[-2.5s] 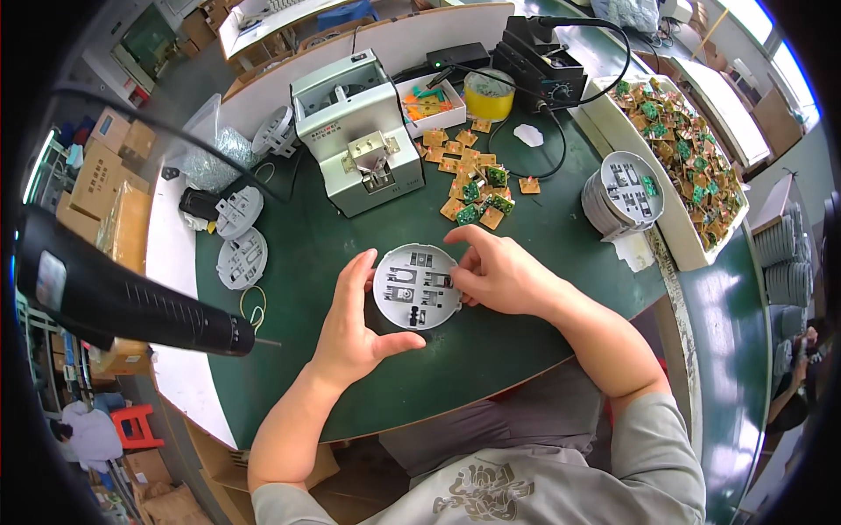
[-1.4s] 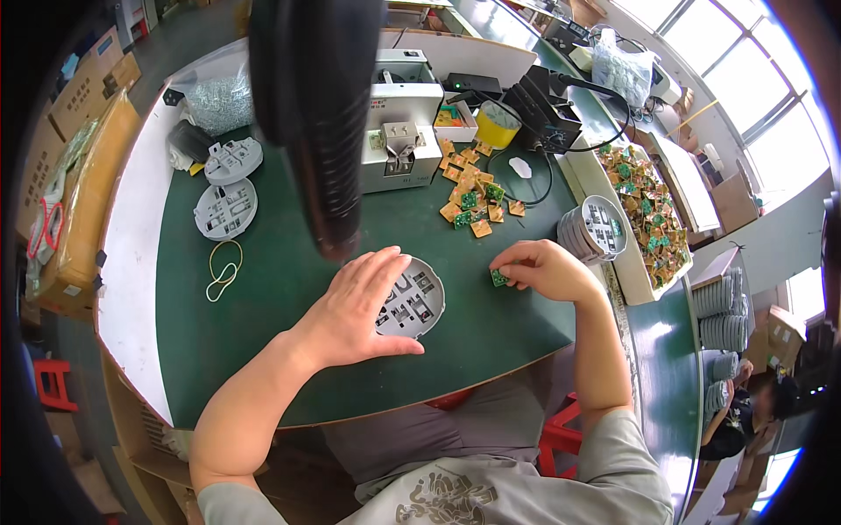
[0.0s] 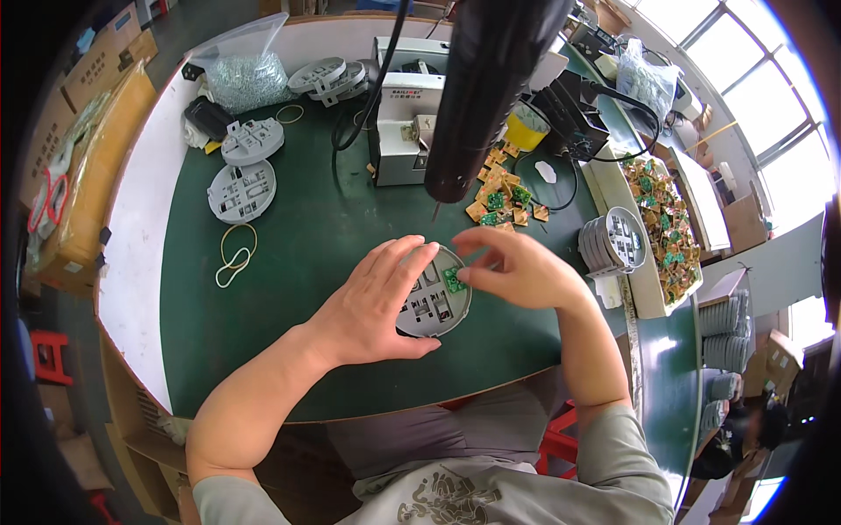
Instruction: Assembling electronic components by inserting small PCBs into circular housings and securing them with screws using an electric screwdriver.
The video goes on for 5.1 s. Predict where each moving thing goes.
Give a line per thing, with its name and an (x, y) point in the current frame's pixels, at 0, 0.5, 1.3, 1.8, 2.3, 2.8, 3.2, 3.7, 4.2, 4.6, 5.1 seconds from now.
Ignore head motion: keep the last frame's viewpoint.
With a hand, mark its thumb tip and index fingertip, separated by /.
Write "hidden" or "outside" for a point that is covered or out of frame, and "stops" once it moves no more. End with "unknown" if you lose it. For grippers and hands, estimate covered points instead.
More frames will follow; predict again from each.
round grey plastic housing: (430, 291) (425, 293) (412, 293) (417, 311) (401, 294) (412, 291) hidden hidden hidden (416, 292) (415, 292)
small green circuit board: (453, 280) (449, 280) (444, 294) (441, 302) (426, 287) (438, 284) hidden hidden hidden (440, 283) (439, 285)
black electric screwdriver: (486, 79) (486, 79) (486, 79) (486, 79) (207, 49) (529, 52) (469, 38) (499, 46) (560, 129) (555, 168) (550, 174)
left hand: (425, 335)/(433, 247) (418, 342)/(436, 251) (366, 265)/(410, 277) (401, 364)/(425, 261) (384, 342)/(408, 253) (396, 339)/(417, 249) unknown
right hand: (476, 275)/(463, 245) (459, 286)/(447, 265) (449, 274)/(439, 279) (475, 287)/(461, 270) (260, 201)/(289, 70) (554, 42)/(488, 27) (503, 35)/(446, 42) (527, 44)/(464, 33) (621, 143)/(486, 129) (598, 213)/(471, 179) (577, 223)/(458, 193)

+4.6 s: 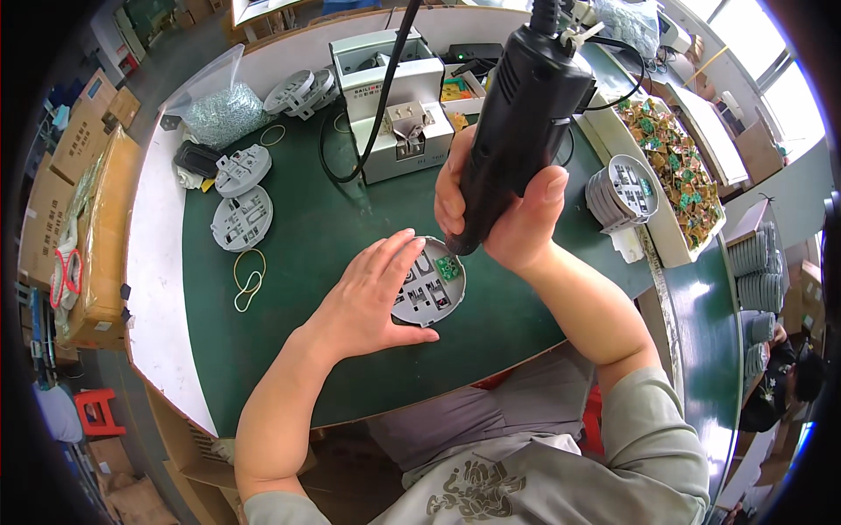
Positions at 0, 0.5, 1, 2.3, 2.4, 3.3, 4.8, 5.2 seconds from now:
round grey plastic housing: (424, 281) (424, 280) (423, 282) (525, 278) (609, 218) (630, 175) stops
black electric screwdriver: (514, 131) (505, 141) (507, 152) (131, 213) stops
left hand: (426, 331)/(419, 242) (425, 331)/(419, 242) (421, 334)/(421, 245) (447, 370)/(433, 255) (446, 355)/(426, 249) unknown
right hand: (569, 170)/(440, 162) (547, 185)/(432, 178) (547, 197)/(433, 195) (551, 246)/(533, 243) (630, 193)/(613, 189) (617, 185)/(631, 141) (600, 176)/(634, 152) (595, 179)/(639, 149)

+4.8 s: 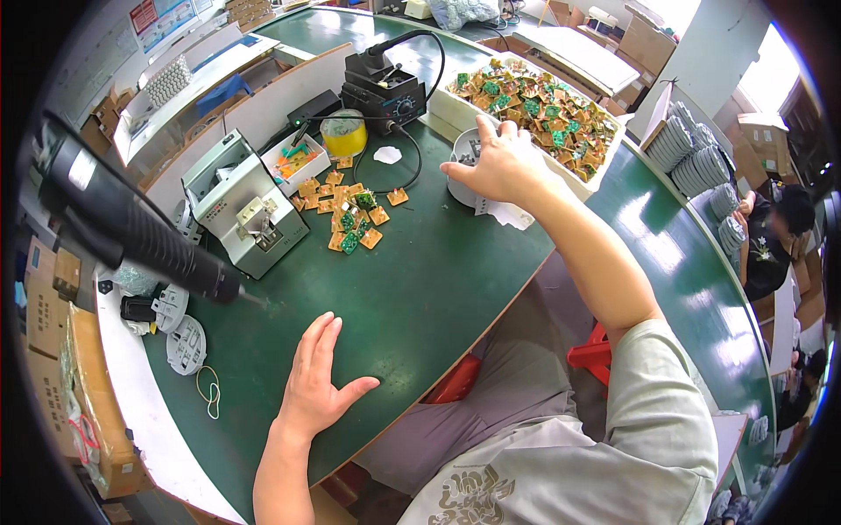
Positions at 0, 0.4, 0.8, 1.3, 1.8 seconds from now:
round grey plastic housing: (478, 152) (484, 149) (493, 158) stops
right hand: (453, 166)/(484, 122) (454, 171)/(489, 116) (463, 192)/(535, 142) (477, 187)/(535, 146) (495, 175)/(533, 133)

